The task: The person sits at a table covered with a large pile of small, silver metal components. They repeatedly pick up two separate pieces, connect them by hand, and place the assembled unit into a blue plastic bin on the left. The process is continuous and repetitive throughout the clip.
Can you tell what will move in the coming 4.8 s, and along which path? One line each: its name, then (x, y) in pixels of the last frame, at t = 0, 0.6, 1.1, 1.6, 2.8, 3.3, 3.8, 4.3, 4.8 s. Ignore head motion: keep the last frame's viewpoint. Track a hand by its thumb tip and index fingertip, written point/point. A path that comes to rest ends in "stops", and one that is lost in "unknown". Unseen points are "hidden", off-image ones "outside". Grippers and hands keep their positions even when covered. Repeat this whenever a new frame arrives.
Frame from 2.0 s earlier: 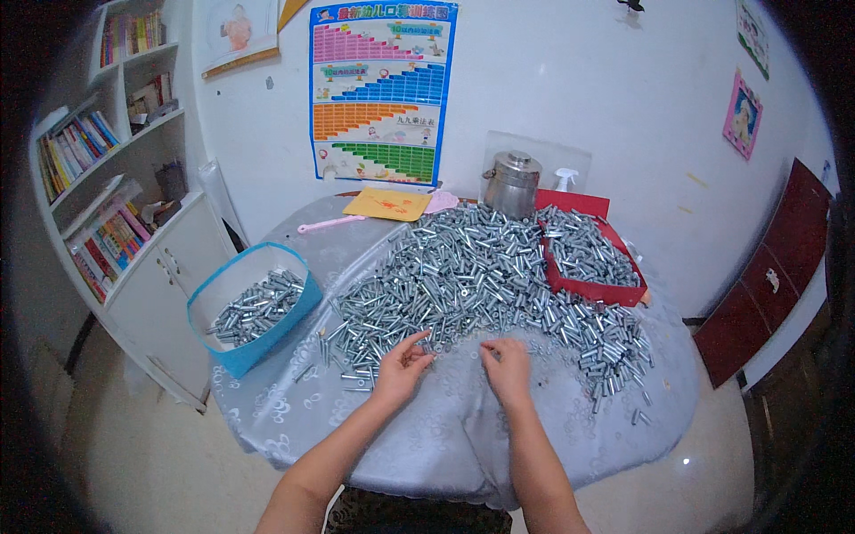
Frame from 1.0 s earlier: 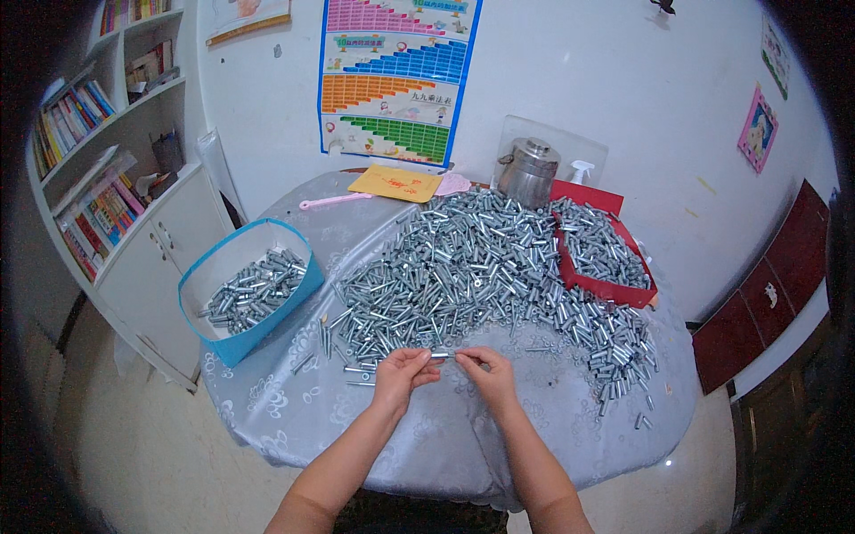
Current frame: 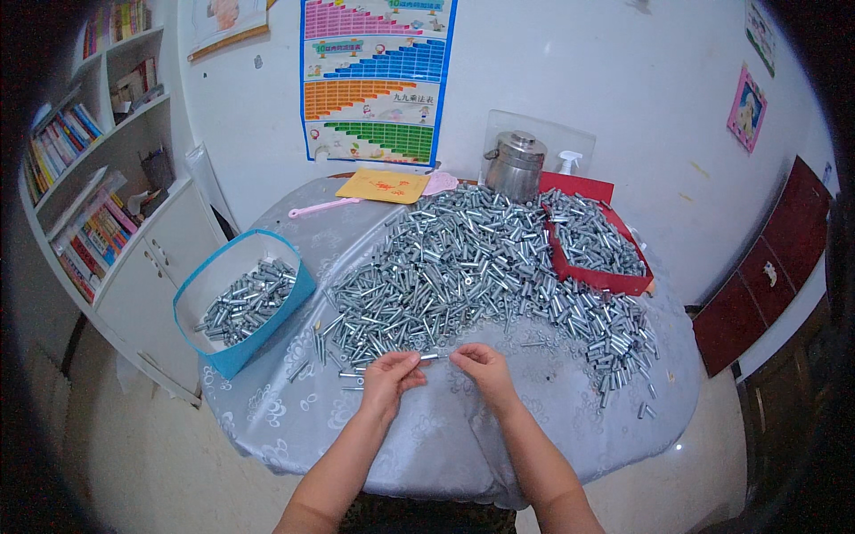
silver expansion bolt with sleeve: (427, 356) (436, 362) (432, 357) (392, 344) (419, 349) (425, 355) (419, 350) (413, 347) (267, 299)
left hand: (414, 356)/(416, 356) (419, 362)/(426, 362) (416, 360)/(422, 361) (384, 342)/(389, 336) (402, 349)/(408, 350) (411, 353)/(415, 355) (405, 350)/(408, 351) (398, 347)/(402, 348) (277, 292)/(273, 287)
right hand: (455, 358)/(455, 354) (457, 357)/(448, 355) (450, 359)/(448, 352) (456, 354)/(456, 347) (450, 348)/(449, 339) (446, 354)/(446, 354) (456, 344)/(442, 354) (447, 347)/(433, 359) (475, 329)/(460, 342)

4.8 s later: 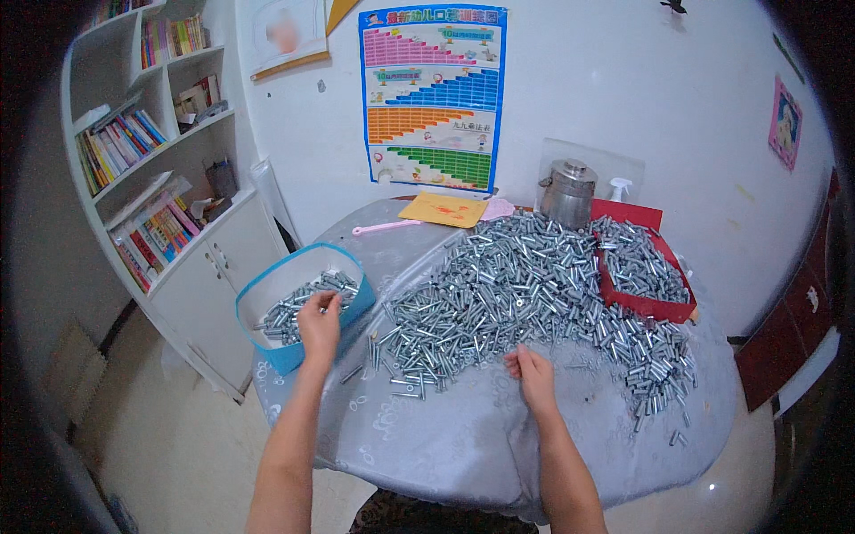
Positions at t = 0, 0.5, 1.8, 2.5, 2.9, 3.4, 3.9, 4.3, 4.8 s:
silver threaded bolt: hidden (408, 372) (422, 369) (448, 375) (454, 381) (448, 385) (459, 400) (453, 393) (453, 392)
silver metal sleeve: hidden hidden (613, 347) (485, 385) (476, 390) (477, 392) (471, 402) (461, 393) (459, 390)
left hand: (340, 300)/(336, 295) (405, 371)/(404, 367) (434, 379)/(434, 363) (444, 377)/(438, 362) (453, 382)/(443, 369) (444, 384)/(435, 379) (457, 399)/(456, 395) (449, 395)/(446, 391) (445, 394)/(443, 391)
right hand: (522, 347)/(508, 359) (526, 348)/(513, 356) (611, 352)/(614, 344) (480, 394)/(479, 377) (476, 398)/(476, 384) (475, 400)/(476, 387) (472, 402)/(472, 390) (507, 361)/(511, 355) (483, 390)/(486, 377)

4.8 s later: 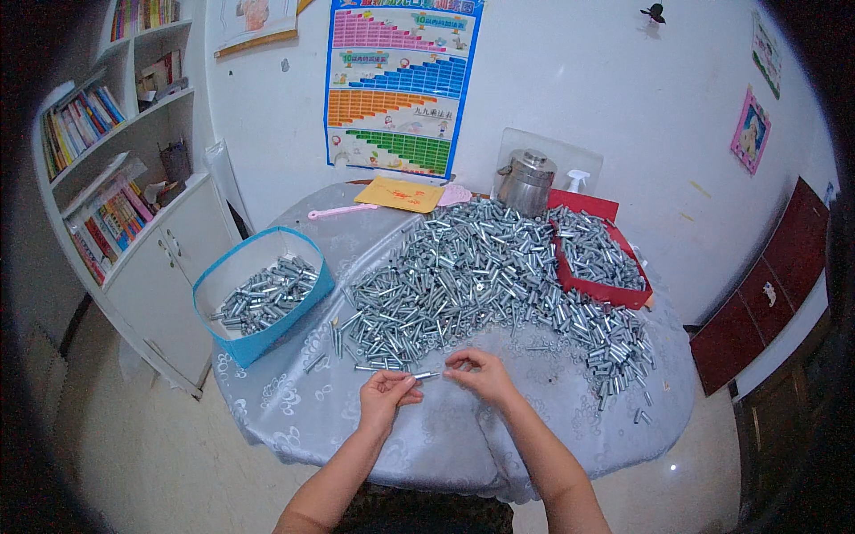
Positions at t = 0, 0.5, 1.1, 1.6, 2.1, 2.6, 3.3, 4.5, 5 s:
silver threaded bolt: (418, 378) (423, 381) (408, 372) (411, 374) (407, 370) (408, 370) (416, 377) (405, 369) (285, 290)
silver metal sleeve: (423, 375) (429, 379) (413, 371) (417, 371) (411, 368) (412, 369) (420, 375) (409, 367) (288, 289)
left hand: (410, 379)/(407, 377) (411, 381)/(409, 379) (401, 374)/(399, 374) (401, 374)/(401, 375) (398, 372)/(397, 374) (399, 373)/(397, 374) (403, 376)/(400, 378) (395, 369)/(391, 371) (296, 287)/(294, 278)
right hand: (448, 374)/(450, 361) (437, 388)/(437, 375) (440, 370)/(444, 364) (433, 371)/(433, 364) (434, 358)/(437, 350) (436, 368)/(437, 356) (434, 380)/(437, 369) (454, 359)/(441, 379) (479, 344)/(461, 361)

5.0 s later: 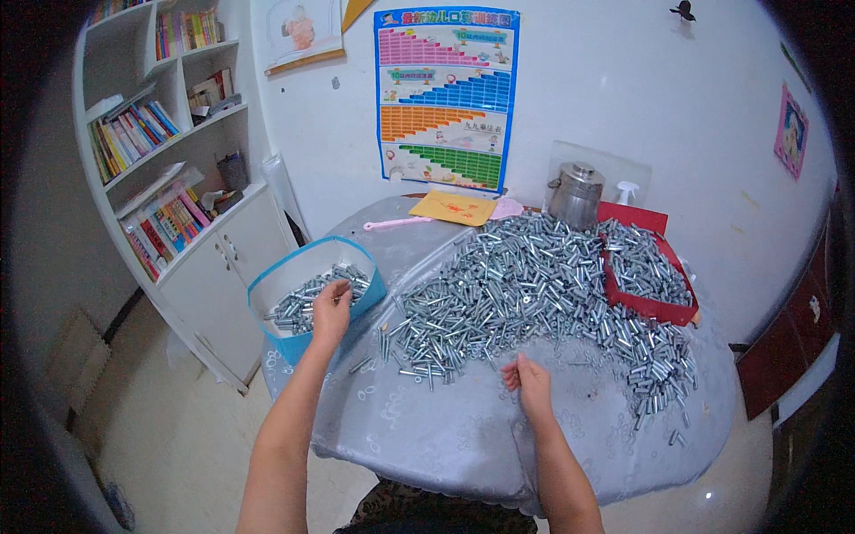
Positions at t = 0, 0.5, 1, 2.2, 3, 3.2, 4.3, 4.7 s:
silver threaded bolt: (359, 364) (363, 359) (383, 351) (472, 400) (507, 408) (502, 407) (480, 391) (480, 392)
silver metal sleeve: hidden hidden hidden (602, 390) (521, 404) (509, 407) (485, 390) (485, 391)
left hand: (350, 292)/(348, 284) (363, 361)/(358, 357) (390, 352)/(387, 355) (481, 399)/(481, 396) (496, 410)/(501, 407) (494, 409)/(502, 403) (470, 393)/(479, 391) (470, 392)/(477, 392)
right hand: (523, 355)/(505, 372) (525, 356)/(508, 369) (521, 359)/(514, 361) (609, 392)/(610, 382) (527, 411)/(531, 397) (510, 412)/(511, 404) (515, 381)/(514, 380) (501, 385)/(499, 381)

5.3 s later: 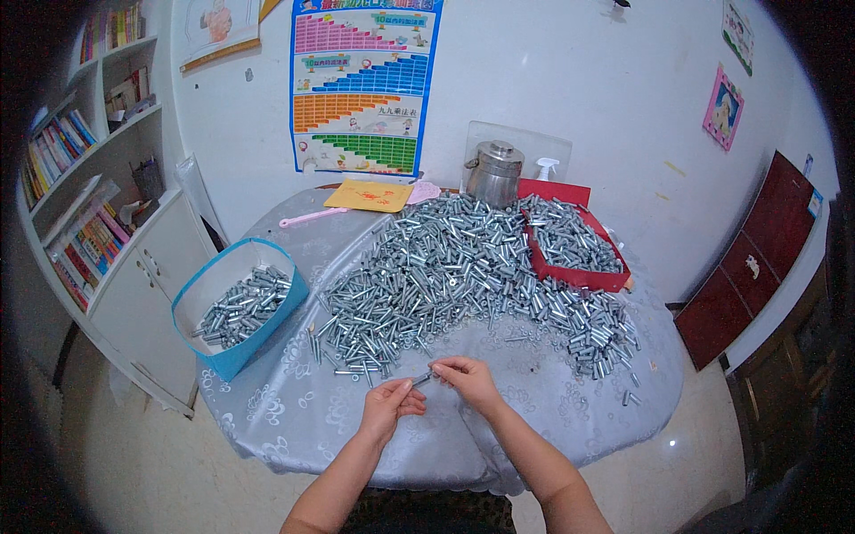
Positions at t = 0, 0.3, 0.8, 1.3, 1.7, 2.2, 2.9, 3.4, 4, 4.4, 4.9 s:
right hand: (437, 367)/(432, 364) (433, 372)/(429, 368) (459, 346)/(464, 340) (447, 357)/(447, 356) (438, 365)/(435, 366) (447, 353)/(448, 352) (438, 344)/(444, 337) (438, 355)/(439, 345) (435, 374)/(437, 373) stops

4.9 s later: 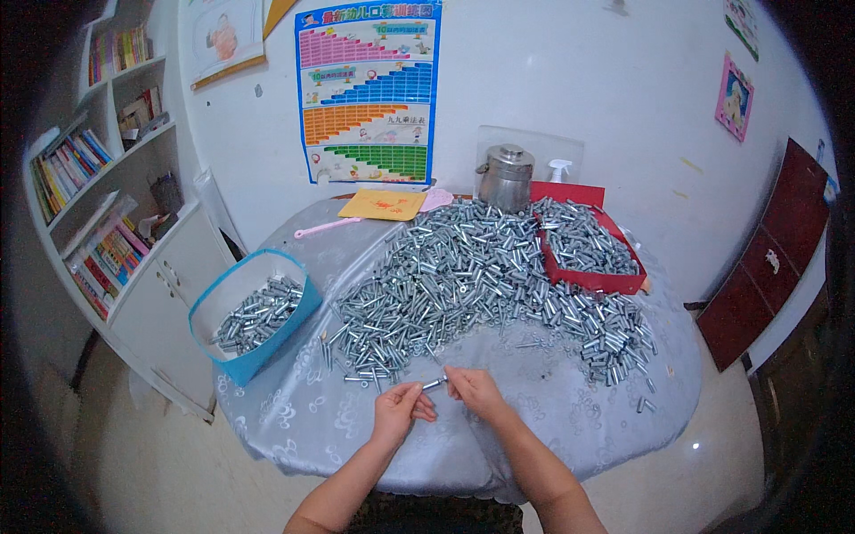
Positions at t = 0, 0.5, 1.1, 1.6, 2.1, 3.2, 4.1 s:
left hand: (418, 386)/(426, 389) (414, 381)/(423, 385) (410, 377)/(418, 380) (410, 377)/(419, 379) (410, 376)/(418, 380) (340, 379)/(340, 373) (357, 376)/(354, 375)
right hand: (445, 380)/(446, 385) (445, 371)/(442, 378) (456, 363)/(442, 372) (451, 367)/(441, 373) (452, 368)/(439, 373) (464, 361)/(454, 363) (574, 366)/(572, 356)

